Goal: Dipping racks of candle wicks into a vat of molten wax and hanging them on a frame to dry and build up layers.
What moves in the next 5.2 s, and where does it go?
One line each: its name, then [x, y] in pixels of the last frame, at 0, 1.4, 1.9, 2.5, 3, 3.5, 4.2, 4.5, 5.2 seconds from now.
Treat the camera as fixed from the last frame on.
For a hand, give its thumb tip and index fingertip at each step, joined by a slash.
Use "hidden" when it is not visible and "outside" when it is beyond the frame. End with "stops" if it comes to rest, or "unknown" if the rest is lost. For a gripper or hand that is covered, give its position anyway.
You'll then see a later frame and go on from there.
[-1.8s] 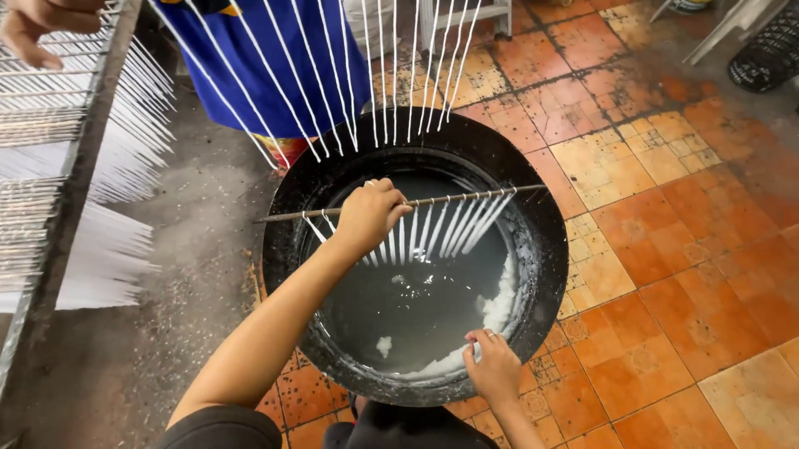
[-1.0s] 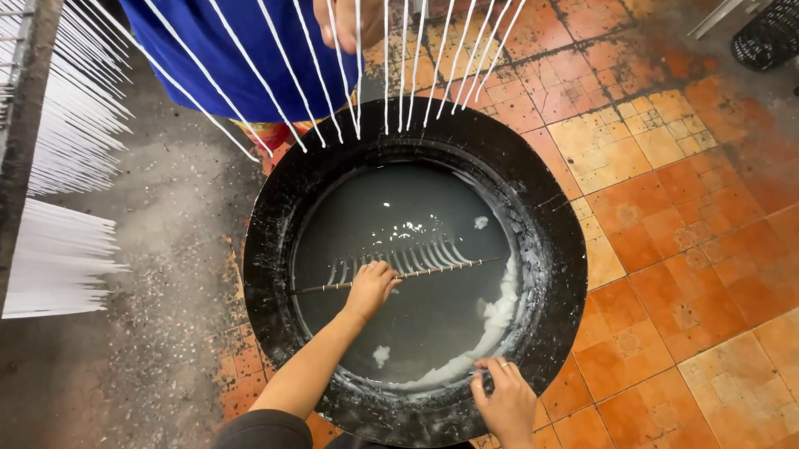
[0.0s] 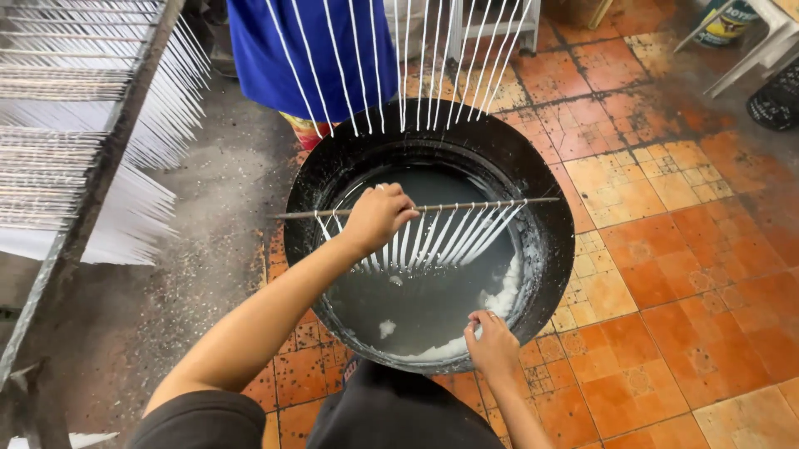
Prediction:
wooden rod of white candles: [415, 208] outside [465, 31] [508, 199] [454, 243] [423, 199] [414, 253] [416, 268] [414, 256]
left hand: [418, 213]/[409, 213] outside [548, 35]/[498, 83] [509, 210]/[475, 217] [461, 251]/[444, 246] [429, 201]/[420, 201] [415, 257]/[410, 253] [415, 271]/[412, 267] [422, 261]/[415, 259]
right hand: [474, 327]/[471, 323] [476, 334]/[475, 340] [473, 330]/[475, 338] [469, 332]/[472, 334] [469, 328]/[471, 329] stops

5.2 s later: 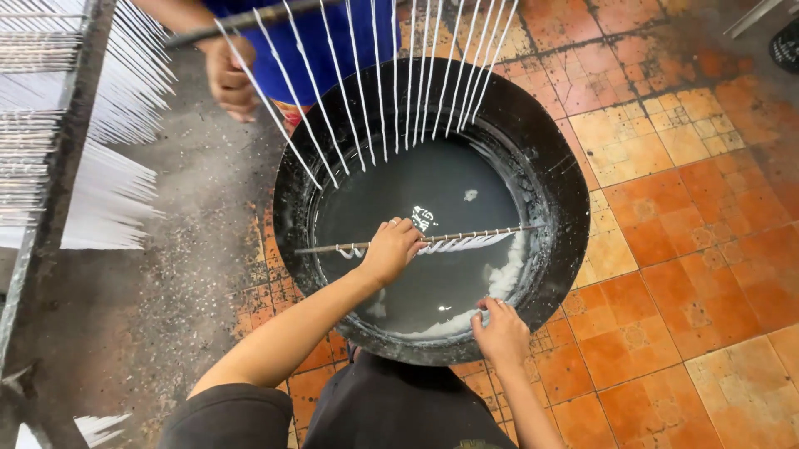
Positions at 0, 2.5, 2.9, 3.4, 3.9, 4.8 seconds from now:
wooden rod of white candles: [416, 239] hidden [481, 163] [420, 231] [412, 244] [457, 141]
right hand: [480, 316]/[480, 311] [486, 325]/[491, 321] [483, 331]/[486, 339] [477, 332]/[482, 329] [479, 332]/[484, 330] [485, 333]/[486, 337]

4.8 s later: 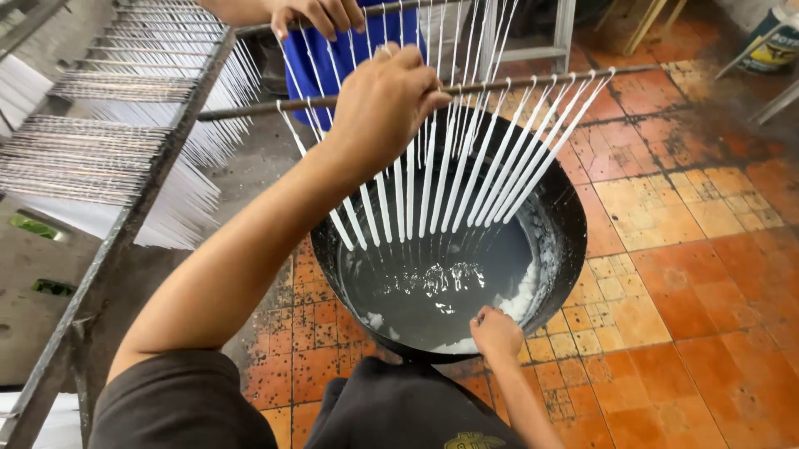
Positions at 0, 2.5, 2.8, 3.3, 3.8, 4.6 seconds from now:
wooden rod of white candles: [437, 92] outside outside outside outside outside
left hand: [444, 97]/[423, 101] outside outside outside outside outside
right hand: [478, 318]/[480, 325] [274, 245]/[283, 247] [260, 246]/[267, 251] [243, 247]/[248, 251] [223, 252]/[233, 253] [232, 250]/[242, 250]

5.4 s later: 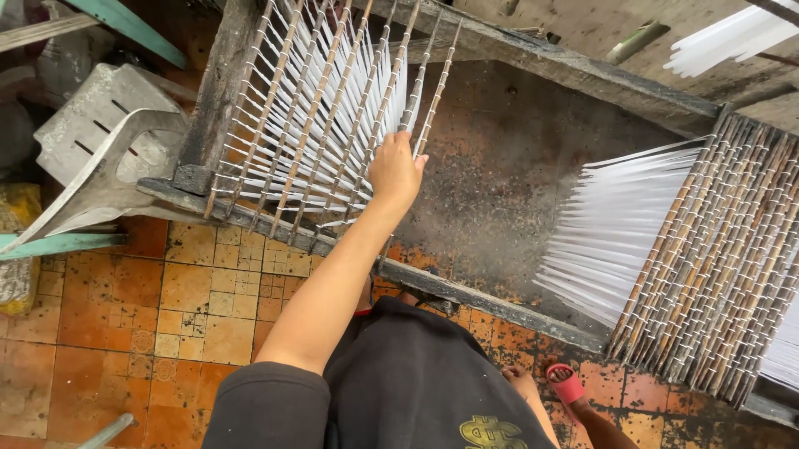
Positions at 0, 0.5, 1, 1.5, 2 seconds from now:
left hand: [423, 157]/[407, 138] [265, 183]/[264, 167] [284, 185]/[282, 160] [325, 205]/[324, 182] [403, 228]/[407, 211]
right hand: [505, 370]/[502, 371] [486, 347]/[485, 355] [471, 341]/[471, 347] [463, 343]/[461, 350] [521, 369]/[527, 367]

